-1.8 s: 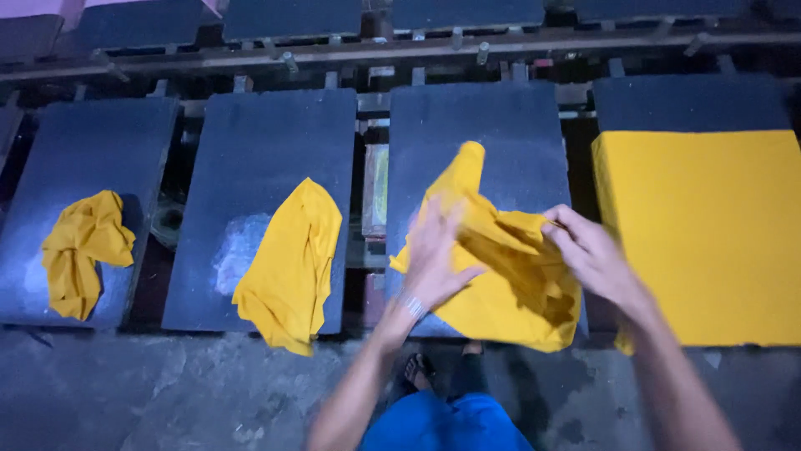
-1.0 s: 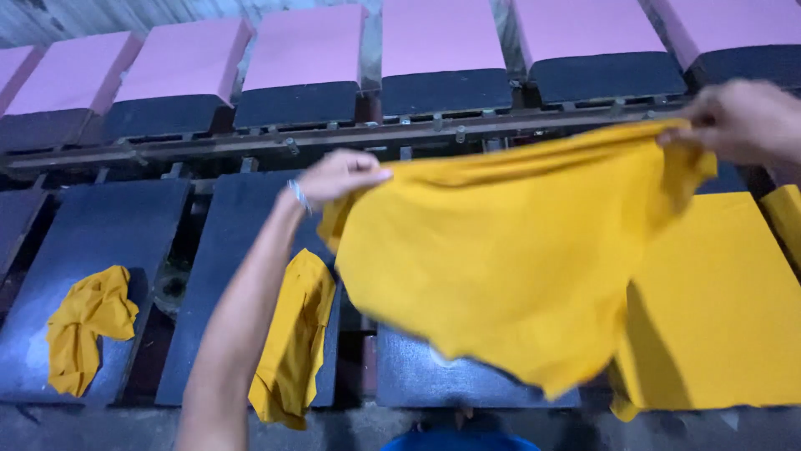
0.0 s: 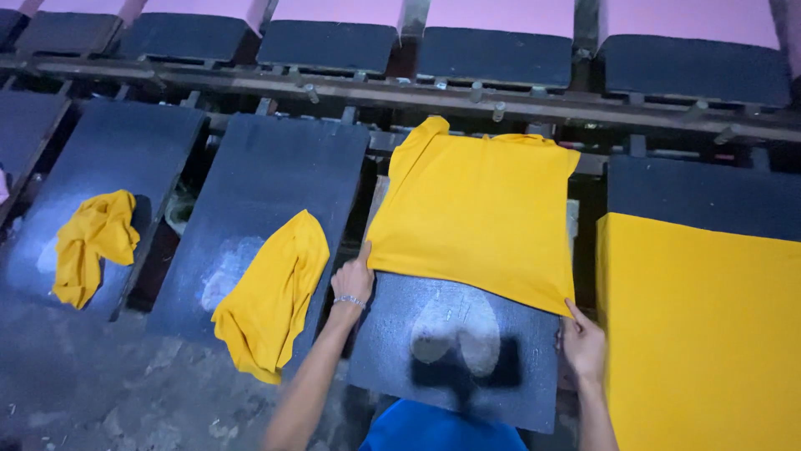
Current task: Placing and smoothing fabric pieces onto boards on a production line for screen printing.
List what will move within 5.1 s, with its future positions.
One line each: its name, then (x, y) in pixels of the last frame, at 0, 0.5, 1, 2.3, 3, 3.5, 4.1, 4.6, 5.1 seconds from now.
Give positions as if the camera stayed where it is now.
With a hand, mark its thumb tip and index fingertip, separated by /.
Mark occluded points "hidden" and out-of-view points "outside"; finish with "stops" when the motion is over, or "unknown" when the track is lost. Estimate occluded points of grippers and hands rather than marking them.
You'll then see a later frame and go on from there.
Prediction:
yellow fabric piece: (476, 210) (475, 231) (459, 284) (466, 304) (470, 280) (466, 283) (464, 300) stops
left hand: (365, 269)/(367, 240) (358, 288)/(351, 280) (340, 364)/(327, 345) (375, 248)/(387, 254) (360, 192)/(359, 187) (367, 189)/(367, 184) (382, 194)/(380, 195) (370, 279)/(374, 286) (360, 310)/(364, 316)
right hand: (567, 318)/(568, 299) (571, 340)/(576, 330) (571, 411)/(578, 401) (572, 285)/(554, 289) (616, 204)/(610, 212) (611, 204)/(609, 212) (571, 219)/(573, 230) (555, 301)/(545, 306) (553, 348)/(550, 365)

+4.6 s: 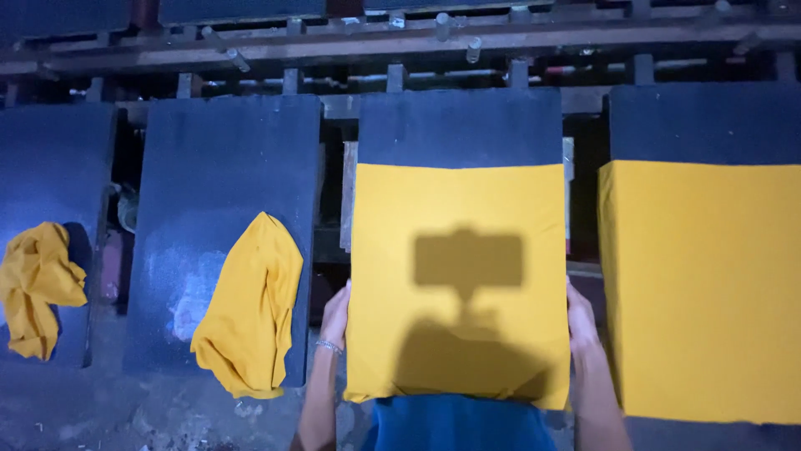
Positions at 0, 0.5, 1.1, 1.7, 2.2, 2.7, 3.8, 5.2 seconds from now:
yellow fabric piece: (458, 278) (458, 284) (463, 273) (462, 305) (459, 298) (459, 298) (459, 298) (463, 274)
left hand: (354, 281)/(360, 284) (349, 314)/(356, 314) (337, 381)/(315, 363) outside outside/(332, 441) (405, 276)/(382, 250) (389, 392)/(376, 356) (366, 426)/(365, 391)
right hand: (560, 276)/(548, 278) (563, 334)/(560, 344) (573, 351)/(580, 357) (549, 393)/(574, 381) (530, 376)/(554, 365) (491, 233)/(525, 207) (360, 343)/(366, 313) (581, 393)/(582, 401)

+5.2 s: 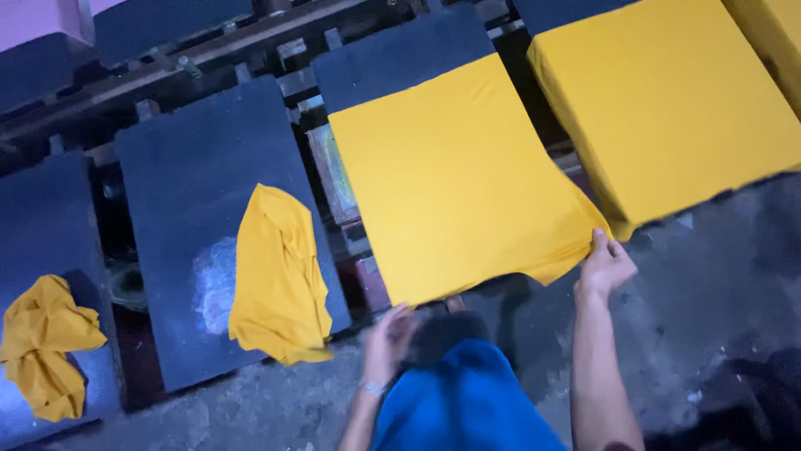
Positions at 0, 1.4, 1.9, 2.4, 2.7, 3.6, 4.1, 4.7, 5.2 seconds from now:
yellow fabric piece: (453, 185) (424, 168) (426, 170) (445, 191) (455, 185) (455, 185) (450, 189) (446, 197) (458, 179)
left hand: (421, 328)/(407, 302) (418, 180)/(421, 170) (425, 184)/(425, 170) (562, 243)/(563, 227) (576, 272)/(579, 267) (357, 189)/(380, 195) (313, 132)/(307, 136) (324, 133)/(322, 134) (459, 236)/(443, 206)
right hand: (591, 225)/(595, 233) (545, 191)/(546, 194) (548, 191)/(549, 194) (612, 151)/(605, 183) (571, 208)/(588, 210) (540, 83)/(522, 96) (544, 51)/(540, 64) (526, 75)/(525, 87) (464, 160)/(479, 144)

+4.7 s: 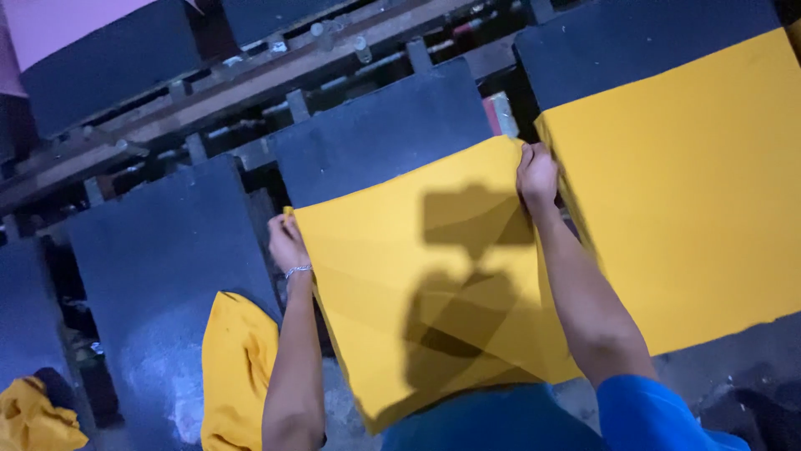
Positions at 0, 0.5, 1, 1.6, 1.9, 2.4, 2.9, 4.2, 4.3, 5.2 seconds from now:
yellow fabric piece: (237, 373) (237, 373) (237, 373) (237, 373) (237, 373) (254, 386) outside outside outside (174, 333)
left hand: (286, 219)/(285, 218) (433, 357)/(415, 328) outside/(347, 444) outside outside (244, 443)/(242, 440) outside outside outside (124, 450)/(113, 432)
right hand: (527, 141)/(526, 150) (436, 294)/(454, 274) (442, 344)/(466, 318) (457, 374)/(492, 382) (414, 414)/(423, 420) (248, 367)/(259, 353) outside (172, 133)/(166, 125) (173, 210)/(168, 195) (316, 402)/(320, 386)

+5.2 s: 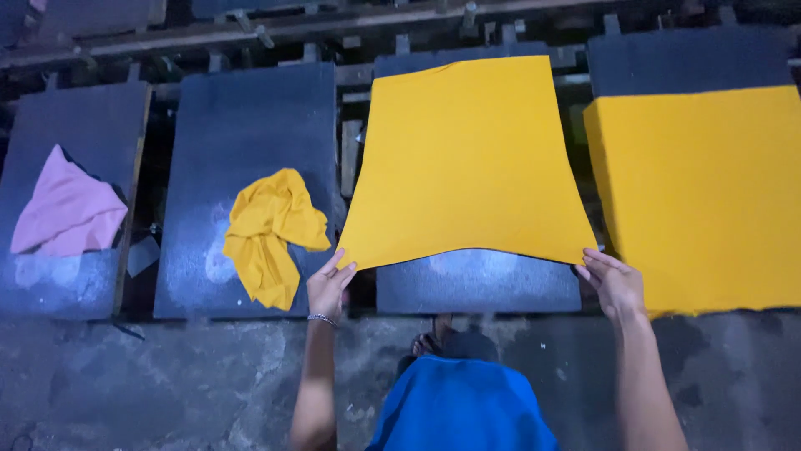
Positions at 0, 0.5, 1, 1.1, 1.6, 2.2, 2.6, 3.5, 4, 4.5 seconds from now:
yellow fabric piece: (466, 163) (469, 206) (471, 212) (471, 211) (472, 221) (472, 207) (472, 214) (468, 205) stops
left hand: (355, 268)/(341, 252) (348, 320)/(336, 301) (360, 324)/(352, 309) (367, 308)/(361, 295) (370, 162)/(384, 171) (352, 116)/(347, 122) (350, 127)/(345, 133) (423, 133)/(411, 112) (426, 197)/(410, 173) (411, 325)/(398, 292)
right hand: (586, 260)/(588, 250) (598, 324)/(599, 309) (586, 326)/(590, 311) (583, 299)/(589, 291) (564, 141)/(549, 154) (593, 98)/(590, 112) (586, 97)/(587, 112) (504, 132)/(514, 101) (473, 211)/(477, 182) (437, 269)/(449, 237)

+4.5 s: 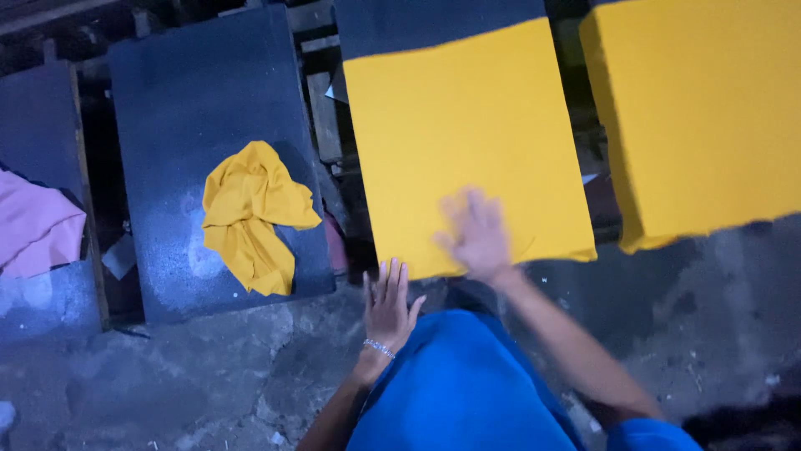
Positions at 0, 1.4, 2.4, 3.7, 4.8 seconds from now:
yellow fabric piece: (257, 210) (257, 210) (152, 228) (179, 204) (139, 72)
left hand: (423, 296)/(405, 265) (229, 286)/(230, 283) (54, 207)/(80, 202) (183, 260)/(196, 238) outside
right hand: (443, 234)/(452, 198) (353, 221)/(368, 220) (155, 245)/(143, 269) (5, 308)/(18, 303) outside

